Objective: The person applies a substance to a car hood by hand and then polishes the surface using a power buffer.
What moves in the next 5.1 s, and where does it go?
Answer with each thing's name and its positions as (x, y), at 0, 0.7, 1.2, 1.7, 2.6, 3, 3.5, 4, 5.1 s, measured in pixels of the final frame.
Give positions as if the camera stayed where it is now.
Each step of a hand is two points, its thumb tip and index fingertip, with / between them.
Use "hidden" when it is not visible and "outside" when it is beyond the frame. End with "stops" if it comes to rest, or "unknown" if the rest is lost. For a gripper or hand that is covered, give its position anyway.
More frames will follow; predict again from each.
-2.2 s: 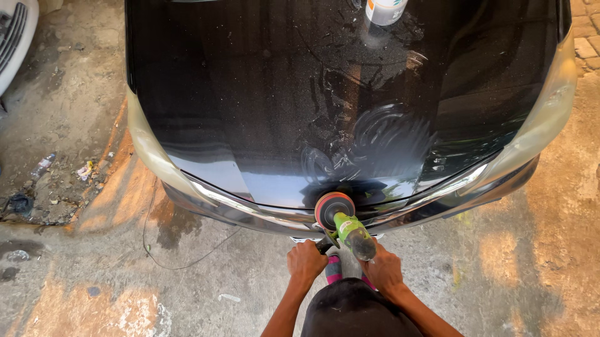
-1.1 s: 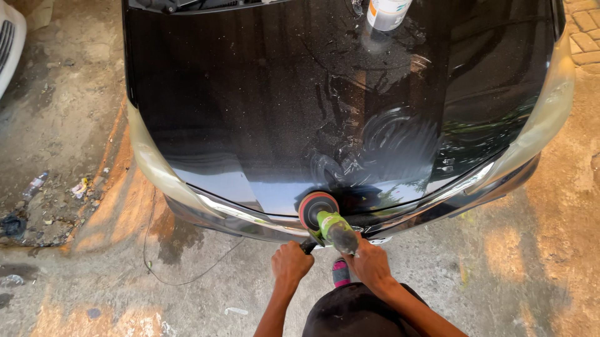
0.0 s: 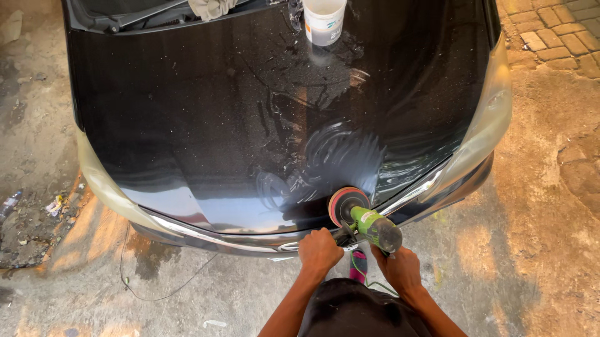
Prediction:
green power buffer with orange pad: (367, 223) (351, 226) (297, 232) (297, 224) (361, 203) (385, 192) (361, 201) (293, 220) (340, 218)
left hand: (334, 248)/(326, 244) (319, 254)/(312, 251) (273, 264)/(268, 263) (275, 258)/(270, 258) (334, 234)/(326, 233) (359, 220)/(350, 218) (332, 229)/(323, 226) (268, 252)/(263, 253) (308, 245)/(301, 243)
right hand: (373, 246)/(381, 252) (359, 250)/(369, 255) (308, 255)/(320, 244) (309, 245)/(322, 234) (373, 223)/(385, 227) (396, 215)/(406, 222) (370, 225)/(382, 232) (304, 242)/(316, 231) (346, 244)/(356, 249)

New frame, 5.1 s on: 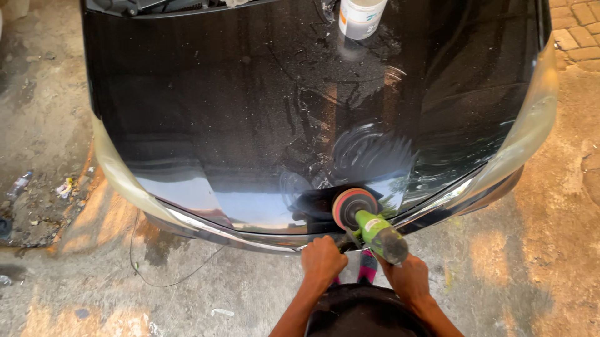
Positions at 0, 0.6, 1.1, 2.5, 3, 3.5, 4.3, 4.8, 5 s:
green power buffer with orange pad: (371, 227) (327, 235) (376, 237) (352, 254) (368, 250) (338, 255) (317, 237) (381, 213) (405, 206)
left hand: (337, 253)/(329, 250) (303, 269)/(296, 268) (341, 264)/(334, 261) (326, 287)/(319, 285) (338, 281)/(331, 279) (311, 286)/(304, 285) (292, 271)/(285, 269) (351, 244)/(340, 240) (373, 235)/(362, 230)
right hand: (377, 255)/(388, 260) (343, 262)/(353, 251) (382, 266)/(390, 267) (370, 281)/(372, 266) (376, 280)/(385, 274) (351, 286)/(359, 270) (331, 265)/(342, 251) (392, 240)/(403, 244) (415, 235)/(426, 241)

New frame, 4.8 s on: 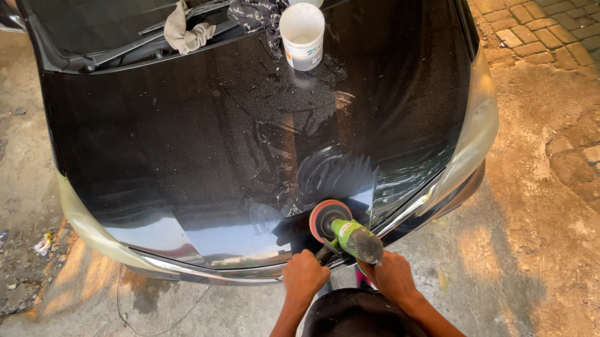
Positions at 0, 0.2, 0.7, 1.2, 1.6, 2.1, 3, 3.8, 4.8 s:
green power buffer with orange pad: (346, 233) (368, 222) (388, 194) (382, 176) (385, 212) (408, 187) (400, 236) (297, 254) (366, 210)
left hand: (320, 268)/(310, 265) (340, 256)/(330, 253) (361, 226)/(351, 223) (359, 210)/(348, 207) (362, 246)/(352, 244) (381, 220)/(373, 215) (369, 264)/(362, 260) (278, 290)/(274, 291) (335, 244)/(327, 239)
right hand: (358, 259)/(370, 261) (379, 250)/(392, 255) (401, 214)/(420, 223) (397, 196)/(412, 199) (402, 235)/(412, 237) (420, 210)/(426, 211) (405, 262)/(411, 253) (318, 285)/(324, 264) (374, 236)/(384, 238)

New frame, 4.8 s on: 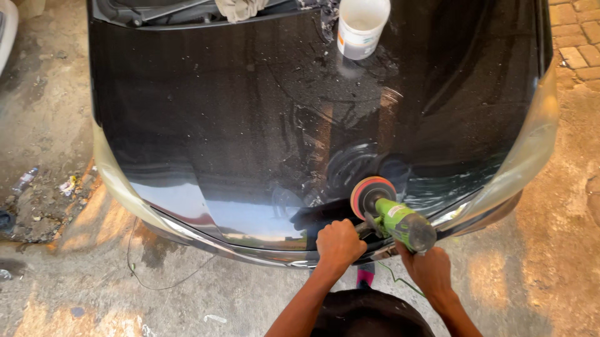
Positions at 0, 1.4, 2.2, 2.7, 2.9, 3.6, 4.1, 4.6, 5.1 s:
green power buffer with orange pad: (393, 215) (348, 210) (391, 188) (302, 196) (286, 199) (404, 169) (349, 158) (304, 164) (405, 153)
left hand: (355, 243)/(346, 237) (314, 241)/(307, 236) (362, 210)/(348, 201) (285, 223)/(264, 239) (272, 226)/(253, 247) (381, 186)/(348, 193) (331, 180)/(306, 199) (290, 187)/(266, 211) (383, 171)/(349, 180)
right hand: (397, 243)/(406, 246) (361, 238)/(374, 224) (399, 219)/(410, 224) (314, 225)/(331, 217) (299, 224)/(317, 219) (412, 197)/(421, 206) (362, 184)/(374, 180) (318, 186)/(337, 188) (413, 179)/(422, 191)

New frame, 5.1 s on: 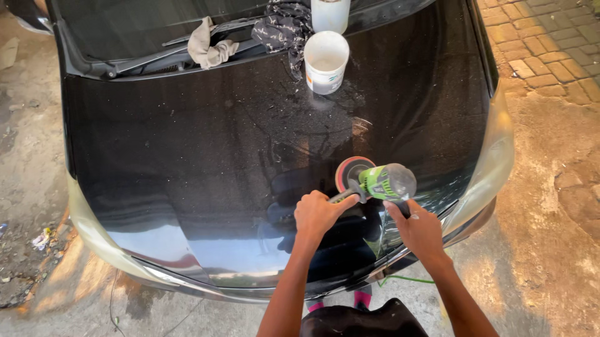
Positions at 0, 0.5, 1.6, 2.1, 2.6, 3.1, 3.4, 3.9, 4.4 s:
green power buffer with orange pad: (376, 181) (384, 216) (388, 197) (384, 209) (364, 278) (375, 199) (372, 222) (358, 278) (297, 286)
left hand: (358, 200)/(328, 211) (368, 238)/(342, 253) (376, 220)/(356, 241) (370, 234)/(347, 251) (352, 303)/(333, 312) (362, 228)/(338, 243) (360, 251)/(338, 264) (343, 307)/(323, 312) (286, 317)/(273, 327)
right hand: (387, 205)/(397, 215) (399, 247)/(410, 236) (407, 219)/(423, 220) (400, 240)/(413, 226) (386, 307)/(389, 289) (390, 227)/(406, 225) (388, 254)/(403, 241) (379, 313)/(381, 295) (318, 320)/(326, 295)

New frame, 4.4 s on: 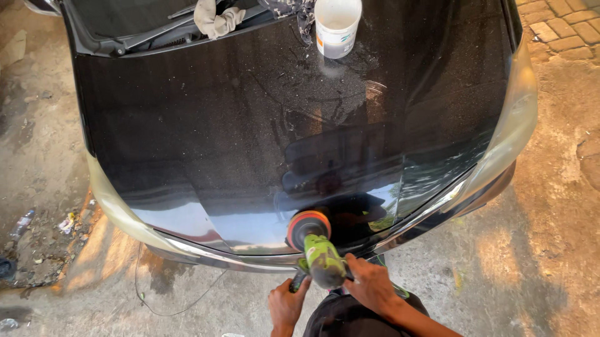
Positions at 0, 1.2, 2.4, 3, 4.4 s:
green power buffer with orange pad: (318, 250) (361, 260) (343, 263) (318, 203) (290, 237)
left hand: (309, 279)/(295, 290) (348, 286)/(327, 293) (337, 290)/(322, 301) (317, 231)/(307, 256) (288, 267)/(282, 287)
right hand: (340, 280)/(348, 257) (383, 290)/(385, 271) (369, 292)/(372, 273) (337, 222)/(358, 213) (308, 259)/(325, 245)

